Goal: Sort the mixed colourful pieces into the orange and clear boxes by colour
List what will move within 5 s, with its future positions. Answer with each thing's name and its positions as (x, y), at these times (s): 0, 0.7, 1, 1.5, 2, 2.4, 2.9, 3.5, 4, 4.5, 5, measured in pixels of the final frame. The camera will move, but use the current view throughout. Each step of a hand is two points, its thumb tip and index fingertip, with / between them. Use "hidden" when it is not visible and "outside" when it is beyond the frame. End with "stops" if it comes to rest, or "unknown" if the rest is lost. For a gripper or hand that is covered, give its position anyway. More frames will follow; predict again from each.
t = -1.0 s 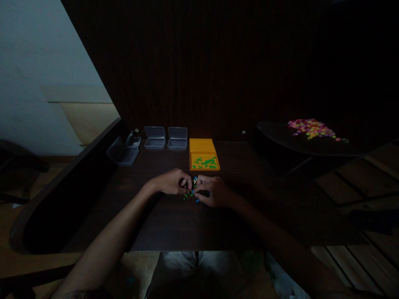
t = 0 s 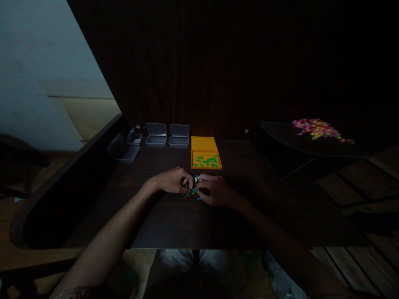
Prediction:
left hand: (186, 191)/(191, 191) (186, 192)/(191, 192) (186, 193)/(192, 193) (187, 199)/(192, 194) (187, 197)/(191, 195) (190, 198)/(191, 195) (191, 198)/(192, 196) (190, 199)/(190, 193) (187, 202)/(192, 195) (187, 203)/(191, 195) (184, 202)/(187, 196)

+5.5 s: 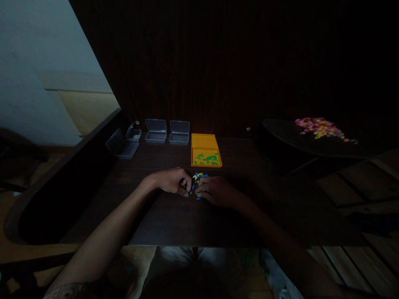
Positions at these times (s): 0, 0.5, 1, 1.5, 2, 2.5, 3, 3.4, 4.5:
small bunch of green pieces: (196, 194) hidden hidden hidden (194, 195) (194, 192) (207, 173) (216, 159) (212, 158)
small bunch of green pieces: hidden hidden hidden (192, 191) (193, 192) (193, 189) hidden hidden (195, 157)
left hand: (187, 197)/(189, 194) (188, 195)/(190, 194) (191, 196)/(192, 195) (191, 194)/(195, 193) (192, 193)/(194, 193) (193, 190)/(195, 189) (192, 194)/(197, 195) (193, 192)/(196, 196) (187, 159)/(196, 157)
right hand: (199, 196)/(196, 196) (198, 195)/(197, 196) (198, 194)/(197, 196) (198, 196)/(197, 196) (198, 195)/(197, 195) (198, 195)/(197, 196) (209, 177)/(210, 178) (217, 159)/(217, 161) (214, 160)/(209, 160)

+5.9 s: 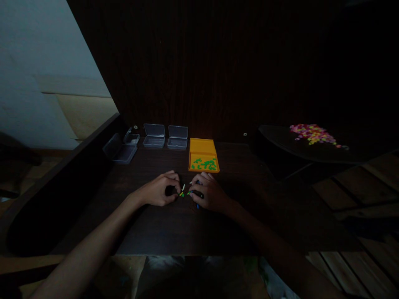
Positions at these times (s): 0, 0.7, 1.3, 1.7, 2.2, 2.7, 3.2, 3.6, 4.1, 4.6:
few green pieces: hidden hidden (186, 194) (188, 195) (190, 193) (193, 191) (195, 182) (197, 179) (208, 165) (212, 158)
few green pieces: (182, 195) (182, 195) (183, 196) (185, 195) (186, 195) (186, 194) hidden hidden hidden (191, 176)
left hand: (175, 196)/(179, 196) (180, 191)/(181, 193) (182, 196)/(184, 198) (183, 196)/(185, 196) (183, 197)/(185, 199) (185, 197)/(189, 199) (185, 196)/(188, 198) (187, 197)/(187, 200) (187, 195)/(186, 199) (190, 176)/(192, 178)
right hand: (191, 195)/(190, 193) (191, 192)/(191, 194) (188, 196)/(188, 197) (188, 195)/(188, 195) (191, 194)/(191, 192) (195, 193)/(193, 191) (197, 185)/(195, 183) (200, 183)/(195, 179) (210, 166)/(205, 166) (214, 159)/(210, 159)

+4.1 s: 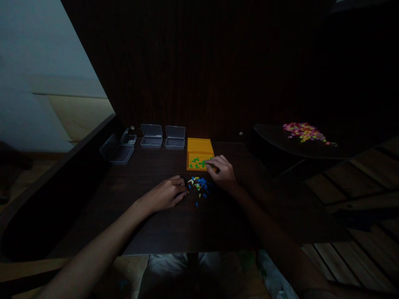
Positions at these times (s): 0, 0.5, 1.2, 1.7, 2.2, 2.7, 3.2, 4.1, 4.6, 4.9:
few green pieces: (206, 164) (210, 157) (211, 156) hidden hidden hidden hidden hidden hidden hidden
few green pieces: hidden (189, 175) (204, 156) hidden hidden hidden hidden hidden hidden hidden
left hand: (186, 194)/(185, 198) (188, 175)/(190, 177) (203, 156)/(206, 157) (190, 155)/(198, 155) (182, 167)/(189, 165) (193, 186)/(197, 183) (192, 188)/(196, 189) (192, 188)/(194, 190) (194, 188)/(195, 190) (191, 166)/(192, 167)
right hand: (208, 165)/(203, 165) (212, 158)/(208, 158) (211, 156)/(210, 155) (214, 155)/(210, 153) (210, 174)/(205, 180) (197, 191)/(195, 187) (200, 191)/(199, 190) stops

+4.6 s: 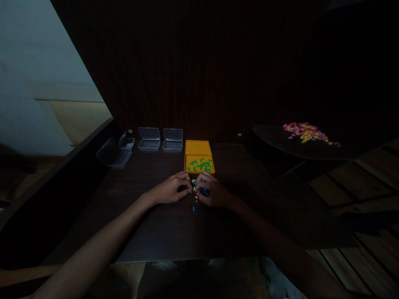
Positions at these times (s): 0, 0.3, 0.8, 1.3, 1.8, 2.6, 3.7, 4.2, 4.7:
left hand: (191, 191)/(192, 193) (188, 169)/(189, 170) (187, 156)/(189, 158) (178, 160)/(185, 160) (176, 173)/(183, 168) (181, 176)/(188, 172) (179, 177)/(186, 179) (186, 179)/(190, 181) (180, 174)/(188, 179)
right hand: (197, 194)/(196, 194) (196, 193)/(195, 194) (196, 192)/(196, 194) (200, 164)/(199, 162) (206, 160)/(199, 161) (205, 174)/(198, 165) (209, 176)/(204, 183) (198, 188)/(194, 190) (198, 189)/(194, 189)

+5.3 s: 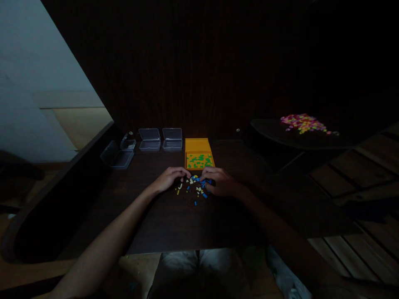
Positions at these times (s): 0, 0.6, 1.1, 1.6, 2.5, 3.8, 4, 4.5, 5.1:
left hand: (184, 174)/(190, 178) (190, 183)/(191, 182) (190, 184)/(192, 180) (189, 183)/(190, 182) (192, 182)/(193, 180) (189, 168)/(195, 176) (190, 169)/(197, 173) (185, 165)/(192, 168) (187, 167)/(194, 173)

